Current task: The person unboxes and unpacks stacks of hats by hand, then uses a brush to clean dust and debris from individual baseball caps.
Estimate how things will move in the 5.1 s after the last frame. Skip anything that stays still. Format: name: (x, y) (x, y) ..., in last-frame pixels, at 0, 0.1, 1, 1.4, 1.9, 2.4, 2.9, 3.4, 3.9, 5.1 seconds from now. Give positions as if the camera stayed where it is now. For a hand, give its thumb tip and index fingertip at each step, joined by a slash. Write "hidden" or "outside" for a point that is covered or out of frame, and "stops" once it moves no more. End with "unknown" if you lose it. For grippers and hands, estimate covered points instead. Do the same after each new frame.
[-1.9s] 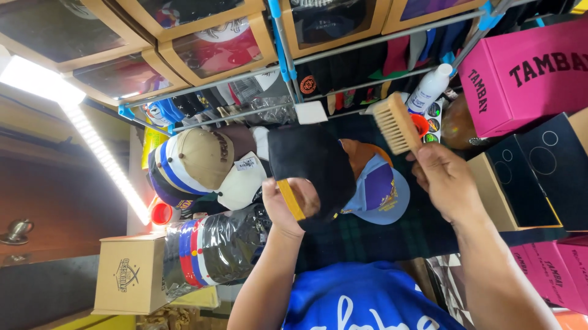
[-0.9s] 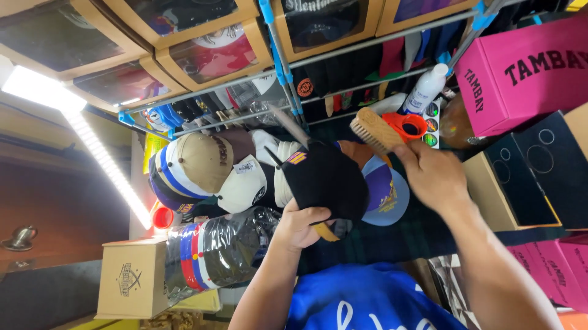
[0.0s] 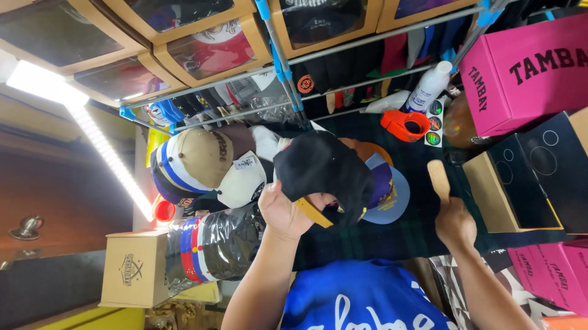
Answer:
black cap with yellow embroidery: (323, 174) (329, 176) (379, 170) (377, 176) (329, 189) (278, 144) (289, 144) (266, 148) (243, 147) (230, 163)
wooden brush: (440, 183) (439, 191) hidden hidden (434, 204) stops
white cap with black brim: (243, 181) (243, 181) (243, 181) (243, 181) (243, 181) (241, 182) (223, 154) (200, 150) (192, 159) (192, 159)
stack of tan, white, blue and purple caps: (195, 162) (195, 162) (195, 162) (195, 162) (195, 162) (195, 162) (195, 162) (195, 162) (190, 166) (171, 172)
left hand: (277, 185)/(303, 157) (276, 185)/(307, 158) (373, 194)/(347, 165) (366, 208)/(370, 193) (294, 192)/(299, 182) (241, 189)/(226, 179) (200, 138)/(198, 139) (209, 150)/(189, 135) (161, 160)/(134, 163) (206, 176)/(177, 158)
right hand: (443, 203)/(447, 208) (442, 212)/(448, 213) (410, 164)/(407, 154) (400, 160)/(403, 145) (353, 185)/(343, 181) (288, 150)/(287, 144) (297, 151)/(296, 147) (270, 148)/(271, 143) (252, 160)/(247, 131) (230, 189)/(234, 151)

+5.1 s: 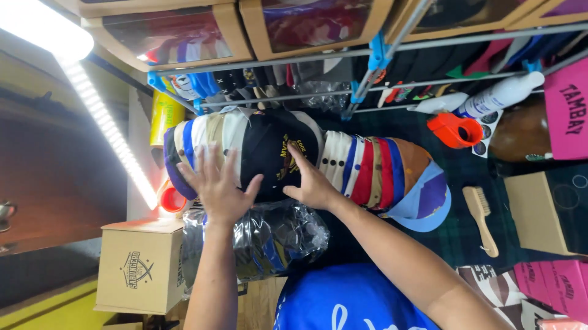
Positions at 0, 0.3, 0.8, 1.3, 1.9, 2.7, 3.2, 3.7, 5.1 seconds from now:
black cap with yellow embroidery: (276, 154) (267, 140) (272, 130) (277, 136) stops
wooden brush: (480, 216) (480, 216) (480, 216) (480, 216) (480, 216) (480, 216) (482, 196) (400, 208) (450, 158)
light blue and purple cap: (426, 197) (426, 197) (426, 197) (426, 197) (434, 199) (440, 162) (409, 166) (396, 166) (386, 182)
left hand: (258, 172)/(225, 146) (277, 171)/(266, 137) (285, 149)/(258, 109) (336, 177)/(326, 156) (429, 224)/(416, 212) (437, 201)/(429, 178) (367, 190)/(401, 173) (346, 191)/(386, 174) (361, 209)/(357, 180)
right hand: (284, 188)/(287, 142) (270, 166)/(273, 126) (291, 156)/(293, 131) (427, 213)/(431, 207) (447, 212)/(452, 215) (485, 197)/(465, 191) (479, 215)/(489, 198) (405, 219)/(403, 201) (459, 172)/(456, 151)

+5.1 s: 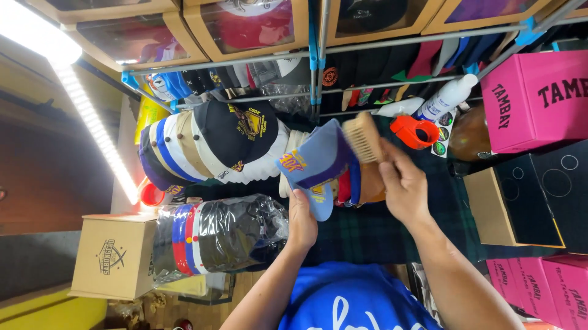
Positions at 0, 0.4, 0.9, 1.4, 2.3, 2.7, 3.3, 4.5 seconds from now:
wooden brush: (366, 140) (427, 189) (432, 193) (438, 198) (438, 198) (438, 198) (430, 178) (437, 114)
light blue and purple cap: (318, 165) (330, 146) (409, 191) (386, 194) (361, 184) (333, 183) (280, 172) (297, 191)
left hand: (297, 189)/(299, 166) (325, 206)/(327, 178) (392, 258)/(397, 211) (363, 179)/(347, 178) (324, 187)/(339, 176) (334, 177)/(357, 181) (284, 189)/(299, 187) (306, 197)/(316, 191)
right hand: (386, 158)/(383, 139) (420, 211)/(430, 194) (410, 193)/(414, 183) (382, 192)/(382, 178) (357, 168)/(353, 166) (368, 185)/(367, 187) (427, 193)/(437, 184) (439, 134)/(439, 120)

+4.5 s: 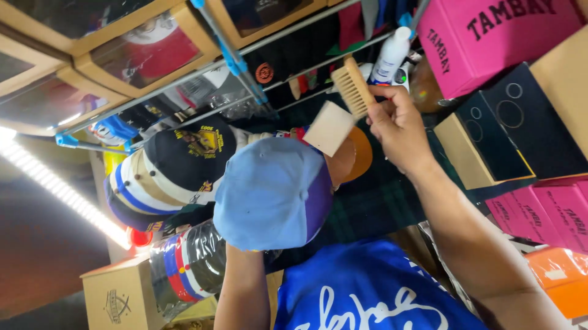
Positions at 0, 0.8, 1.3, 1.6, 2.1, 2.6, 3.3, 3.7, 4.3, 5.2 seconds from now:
wooden brush: (356, 90) (313, 120) (400, 123) (405, 155) (408, 165) stops
light blue and purple cap: (273, 194) (268, 222) (244, 206) (252, 190) (297, 161) (324, 180) (311, 175) (316, 173) (348, 167) (281, 170)
left hand: (283, 197)/(293, 188) (271, 200)/(275, 188) (266, 207)/(267, 194) (285, 197)/(283, 183) (274, 197)/(268, 181) (289, 186)/(292, 175) (284, 173)/(296, 163) (261, 183)/(293, 170) (298, 195)/(285, 173) (258, 219)/(241, 189)
right hand: (373, 105)/(371, 90) (328, 130)/(321, 115) (402, 146)/(405, 129) (393, 181)/(398, 167) (348, 167)/(338, 156) (357, 163)/(342, 154) (353, 165)/(345, 154) (357, 163)/(352, 167) (341, 199)/(348, 205) (310, 219)/(299, 226)

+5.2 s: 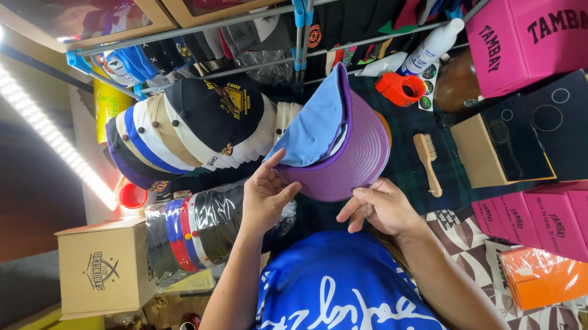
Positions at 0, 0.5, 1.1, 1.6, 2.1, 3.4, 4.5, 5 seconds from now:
black cap with yellow embroidery: (216, 113) (216, 113) (216, 113) (216, 113) (194, 116) (70, 188) hidden (115, 164)
light blue and purple cap: (331, 138) (326, 135) (316, 135) (287, 135) (253, 115) (129, 158) (88, 162) (141, 152)
stack of tan, white, blue and purple caps: (143, 144) (143, 144) (143, 144) (143, 144) (143, 144) (143, 144) (171, 109) (175, 113)
left hand: (298, 187)/(282, 153) (290, 190)/(274, 155) (295, 184)/(288, 172) (243, 177)/(244, 162) (209, 156)/(186, 113) (87, 178)/(91, 161) (85, 198)/(96, 169) (157, 187)/(143, 175)
right hand: (355, 192)/(341, 198) (352, 196)/(336, 207) (388, 172)/(347, 172) (338, 152)/(330, 135) (278, 106)/(271, 95) (171, 138)/(170, 121) (136, 133)/(125, 126) (138, 138)/(127, 121)

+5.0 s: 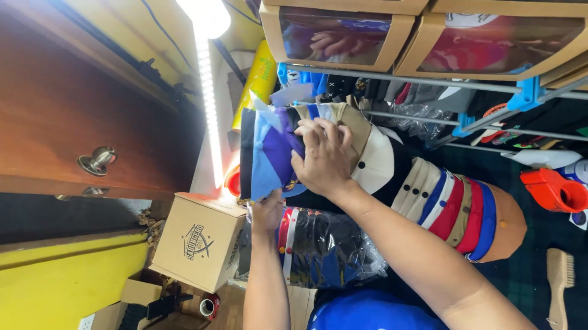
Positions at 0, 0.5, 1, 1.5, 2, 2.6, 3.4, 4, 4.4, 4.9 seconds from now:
black cap with yellow embroidery: (246, 154) (230, 151) (227, 162) (224, 169) (218, 156) (220, 152) (232, 132) (234, 134) (234, 130) (234, 137)
light blue and purple cap: (274, 154) (263, 150) (255, 161) (249, 166) (243, 155) (242, 152) (250, 144) stops
white cap with black brim: (378, 162) (378, 162) (359, 174) (364, 169) (356, 151) (341, 161) (344, 177) (372, 170) (359, 161) (358, 138)
stack of tan, white, blue and purple caps: (331, 138) (331, 138) (316, 147) (306, 150) (305, 145) (299, 146) (301, 155) (311, 160) (303, 154) (303, 150)
left hand: (273, 190)/(266, 175) (273, 176)/(263, 153) (278, 183)/(267, 162) (278, 192)/(276, 175) (272, 183)/(275, 169) (267, 176)/(271, 171) (264, 175)/(278, 160) (254, 176)/(271, 159) (253, 173)/(275, 153) (271, 180)/(256, 184)
right hand: (296, 151)/(298, 134) (299, 165)/(299, 139) (342, 141)/(357, 123) (350, 127)/(353, 114) (348, 189)/(372, 133) (348, 198)/(356, 138) (364, 175)/(378, 174) (388, 155)/(391, 145) (342, 194)/(375, 148) (349, 147)/(360, 123)

